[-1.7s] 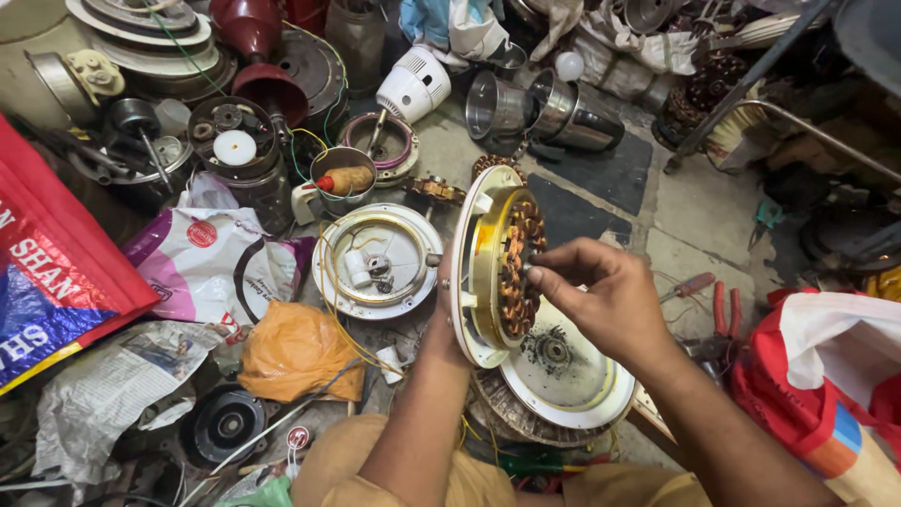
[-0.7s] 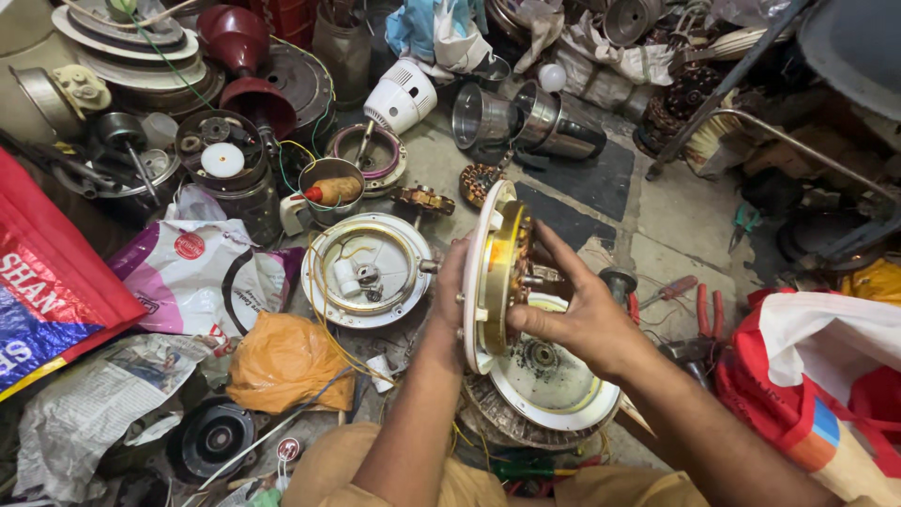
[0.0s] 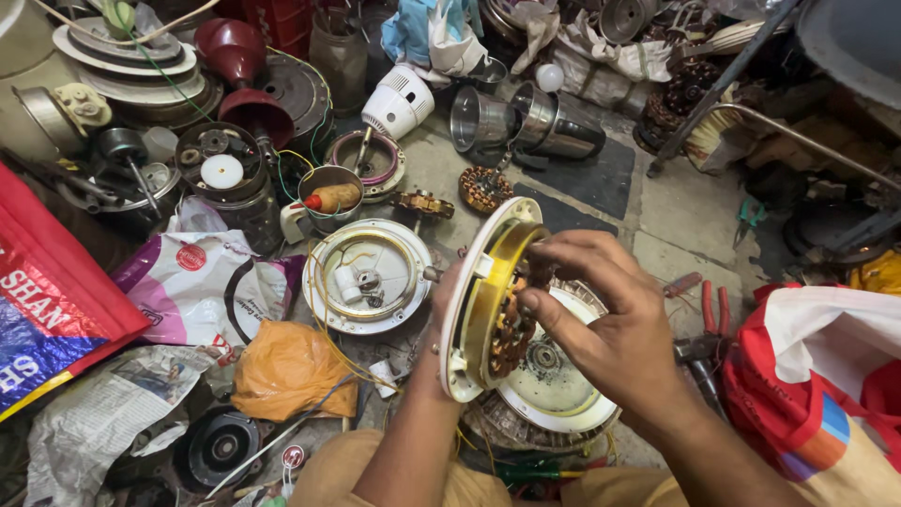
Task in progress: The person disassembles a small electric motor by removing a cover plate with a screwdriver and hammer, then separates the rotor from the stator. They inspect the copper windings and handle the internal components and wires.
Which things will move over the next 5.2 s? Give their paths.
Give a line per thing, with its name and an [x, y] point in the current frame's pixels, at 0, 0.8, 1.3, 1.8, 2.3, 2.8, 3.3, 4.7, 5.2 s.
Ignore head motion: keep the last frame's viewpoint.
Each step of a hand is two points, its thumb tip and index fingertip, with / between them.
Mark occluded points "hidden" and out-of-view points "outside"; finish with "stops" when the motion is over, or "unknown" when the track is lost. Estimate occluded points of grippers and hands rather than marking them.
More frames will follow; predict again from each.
white fan motor housing with copper-wound stator: [490, 299] [490, 297] [418, 271] [376, 265] [402, 270] [421, 274] [442, 286] [467, 285] [482, 287]
left hand: [476, 256]/[513, 259] [471, 258]/[510, 251] [412, 239]/[457, 222] [385, 239]/[436, 219] [398, 231]/[455, 213] [386, 232]/[456, 210] [428, 243]/[506, 232] [444, 240]/[502, 230] [455, 241]/[512, 233]
right hand: [524, 302]/[535, 251] [585, 250]/[564, 252] [633, 298]/[623, 300] [628, 357]/[621, 354] [640, 356]/[626, 355] [712, 428]/[713, 413] [783, 421]/[804, 378] [489, 360]/[479, 293] [507, 341]/[500, 301]

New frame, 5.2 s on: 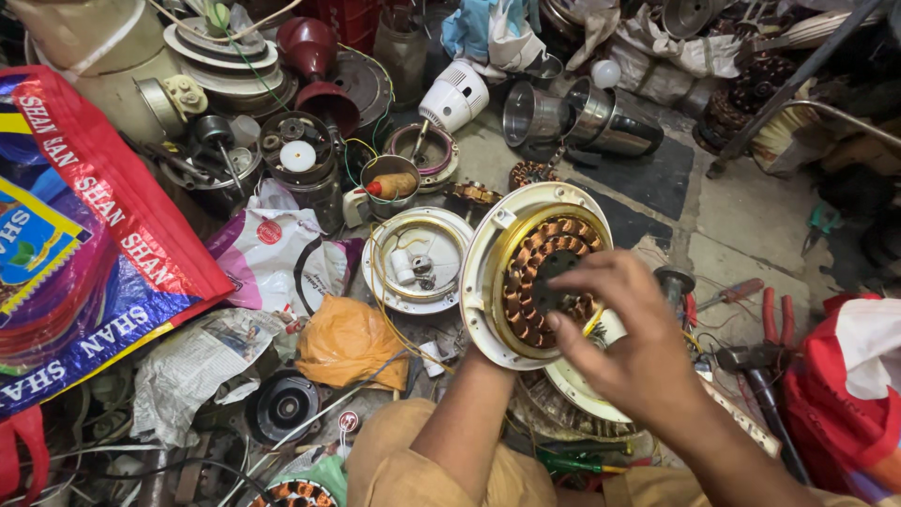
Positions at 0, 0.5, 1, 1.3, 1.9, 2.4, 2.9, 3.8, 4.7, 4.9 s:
white fan motor housing with copper-wound stator: [535, 275] [531, 274] [537, 276] [538, 275] [457, 251] [317, 250] [377, 249] [449, 247] [527, 263] [548, 267]
round white motor cover plate: [598, 363] [598, 363] [598, 363] [598, 363] [600, 351] [613, 321] stops
left hand: [511, 228]/[568, 223] [512, 228]/[565, 223] [518, 230]/[569, 225] [508, 239]/[554, 232] [424, 228]/[466, 210] [345, 235]/[384, 216] [397, 246]/[435, 232] [425, 224]/[458, 215] [495, 226]/[525, 210] [516, 219]/[535, 202]
right hand: [563, 323]/[558, 284] [534, 293]/[530, 259] [565, 288]/[563, 272] [697, 265]/[699, 246] [661, 378]/[645, 385] [669, 359]/[655, 356] [647, 344]/[621, 321] [626, 308]/[623, 294] [559, 261]/[558, 258] [632, 258]/[573, 231]

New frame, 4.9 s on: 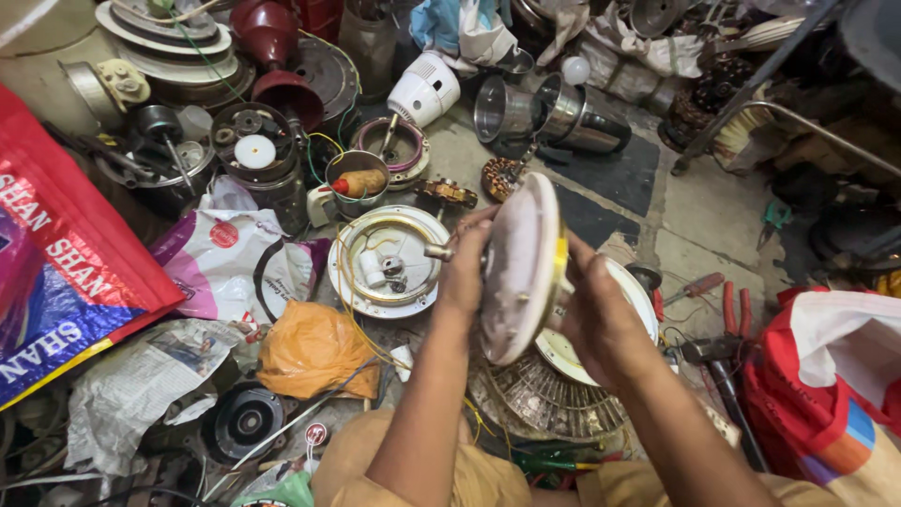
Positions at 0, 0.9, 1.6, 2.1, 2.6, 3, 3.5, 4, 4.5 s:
white fan motor housing with copper-wound stator: [521, 268] [580, 293] [591, 286] [474, 204] [436, 195] [511, 242] [538, 292] [536, 316] [563, 330]
round white motor cover plate: [591, 321] [591, 321] [591, 321] [591, 321] [575, 321] [716, 287] [869, 406] [767, 419] [772, 418]
left hand: [488, 219]/[507, 200] [513, 246]/[534, 229] [545, 261]/[538, 241] [373, 208]/[425, 176] [353, 216]/[394, 175] [431, 227]/[464, 214] [479, 253]/[509, 250] [490, 272]/[506, 272] [536, 291]/[539, 278]
right hand: [604, 259]/[546, 231] [668, 281]/[618, 267] [687, 285]/[646, 268] [661, 291]/[695, 268] [643, 344]/[628, 343] [768, 333]/[751, 320] outside/[897, 457] [791, 459]/[771, 453] [750, 373]/[741, 356]

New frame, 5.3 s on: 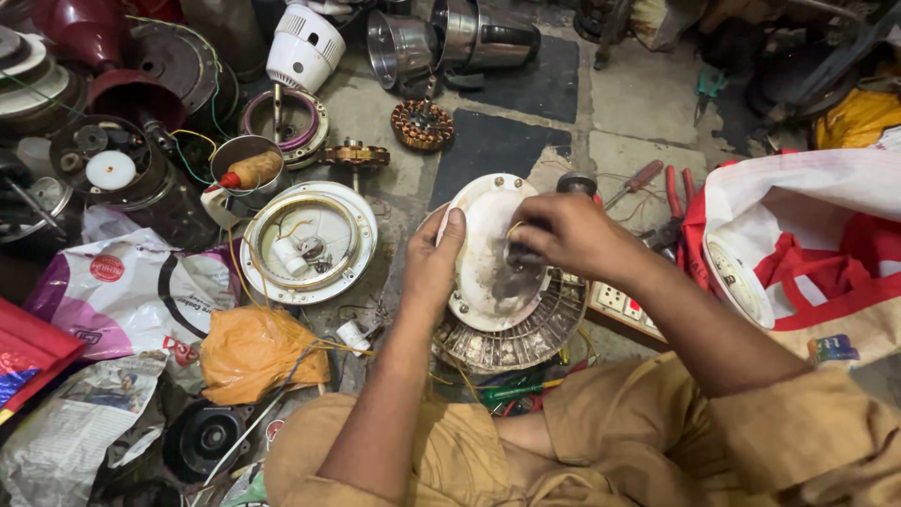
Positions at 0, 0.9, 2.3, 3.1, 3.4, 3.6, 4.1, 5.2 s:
white fan motor housing with copper-wound stator: [494, 253] [491, 249] [505, 237] [501, 276] [496, 282] stops
left hand: [457, 214]/[466, 204] [433, 205]/[457, 206] [466, 183]/[463, 187] [456, 216]/[470, 232] [455, 222]/[466, 238] [453, 221]/[461, 235] [452, 221]/[458, 237] [449, 222]/[448, 228]
right hand: [513, 237]/[514, 227] [503, 192]/[498, 197] [592, 201]/[552, 188] [571, 320]/[555, 307] [565, 324]/[547, 318] [573, 313]/[574, 308] [534, 280]/[534, 252] [548, 278]/[548, 273]

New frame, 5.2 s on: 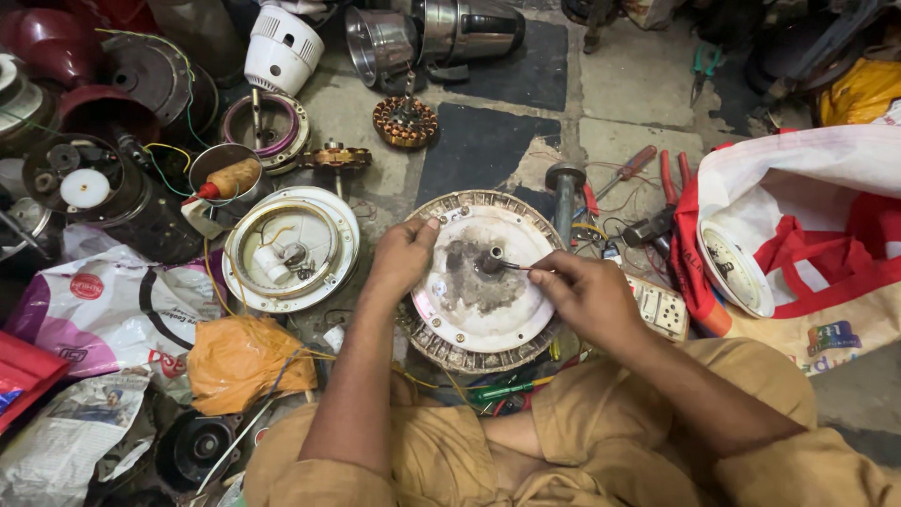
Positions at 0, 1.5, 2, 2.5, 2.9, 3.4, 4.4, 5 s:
left hand: [435, 222]/[436, 227] [437, 216]/[434, 228] [438, 217]/[436, 226] [441, 218]/[435, 222] [527, 293]/[523, 278] [372, 285]/[386, 266] [482, 257]/[465, 239] [468, 256]/[461, 239]
right hand: [535, 277]/[536, 271] [510, 269]/[511, 244] [513, 268]/[520, 263] [672, 257]/[674, 241] [652, 320]/[655, 270] [539, 335]/[532, 293] [552, 315]/[547, 301] [556, 294]/[553, 274]

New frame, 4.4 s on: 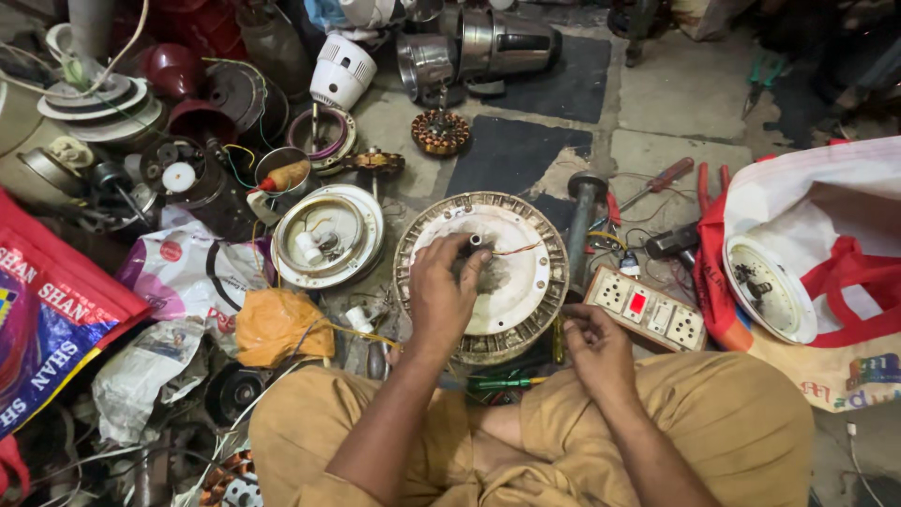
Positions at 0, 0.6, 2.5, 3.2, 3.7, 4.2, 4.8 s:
left hand: [484, 254]/[470, 237] [473, 253]/[468, 237] [288, 67]/[276, 25] [395, 237]/[388, 234] [403, 239]/[398, 240] [445, 248]/[435, 239] [505, 264]/[500, 252]
right hand: [566, 323]/[564, 308] [569, 301]/[571, 282] [711, 136]/[748, 75] [499, 280]/[507, 248] [536, 260]/[538, 249] [584, 262]/[584, 245] [540, 260]/[545, 243]

